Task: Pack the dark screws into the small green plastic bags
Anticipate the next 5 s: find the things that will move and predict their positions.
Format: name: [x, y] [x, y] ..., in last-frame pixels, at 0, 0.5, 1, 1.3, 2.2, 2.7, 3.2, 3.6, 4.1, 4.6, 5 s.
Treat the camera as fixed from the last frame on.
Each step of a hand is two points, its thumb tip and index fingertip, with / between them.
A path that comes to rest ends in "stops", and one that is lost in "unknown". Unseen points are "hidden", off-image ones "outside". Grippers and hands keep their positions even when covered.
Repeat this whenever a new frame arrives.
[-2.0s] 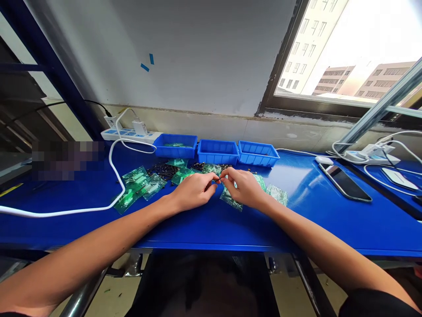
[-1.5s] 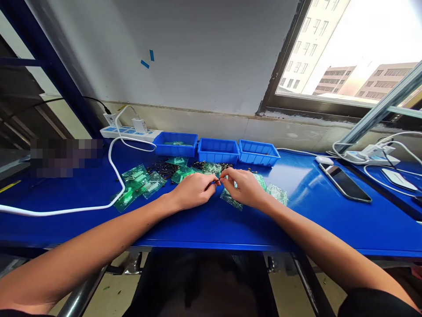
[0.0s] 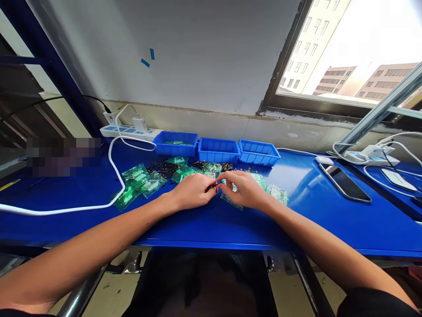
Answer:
left hand: [215, 188]/[211, 197] [215, 186]/[216, 192] [218, 185]/[218, 189] [219, 184]/[217, 191] [217, 180]/[219, 184] [215, 181]/[213, 188] [218, 180]/[216, 185] stops

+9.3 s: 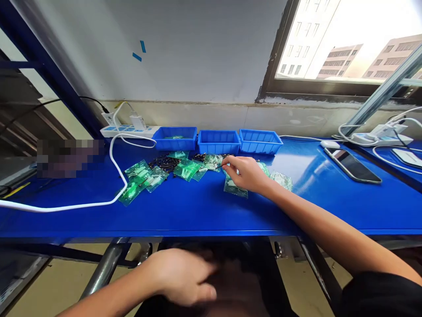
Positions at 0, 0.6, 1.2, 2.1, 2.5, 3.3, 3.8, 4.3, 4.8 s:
left hand: [216, 304]/[231, 280] [221, 161]/[221, 164] [220, 167]/[220, 168] [221, 167]/[220, 169] [221, 167]/[222, 166] [222, 166]/[222, 164] [221, 167]/[220, 169] stops

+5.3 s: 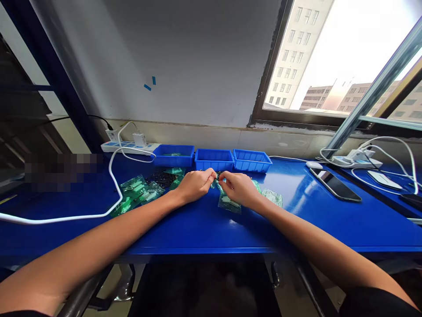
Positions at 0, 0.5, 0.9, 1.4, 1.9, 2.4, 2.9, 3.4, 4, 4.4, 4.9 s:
small dark screw: [218, 180] [237, 165] [240, 163] [237, 160] [219, 179] [221, 178] [221, 179] stops
left hand: [212, 176]/[214, 179] [221, 186]/[225, 176] [214, 185]/[216, 185] [211, 184]/[217, 182] [212, 181]/[219, 179] [216, 183]/[221, 179] [216, 182]/[216, 183] [216, 182]/[217, 183] [216, 183]/[216, 184] [215, 182]/[217, 183] [215, 184]/[215, 186]
right hand: [220, 183]/[219, 182] [238, 166]/[237, 167] [241, 164]/[238, 165] [238, 161]/[238, 161] [220, 182]/[219, 181] [223, 181]/[221, 182] stops

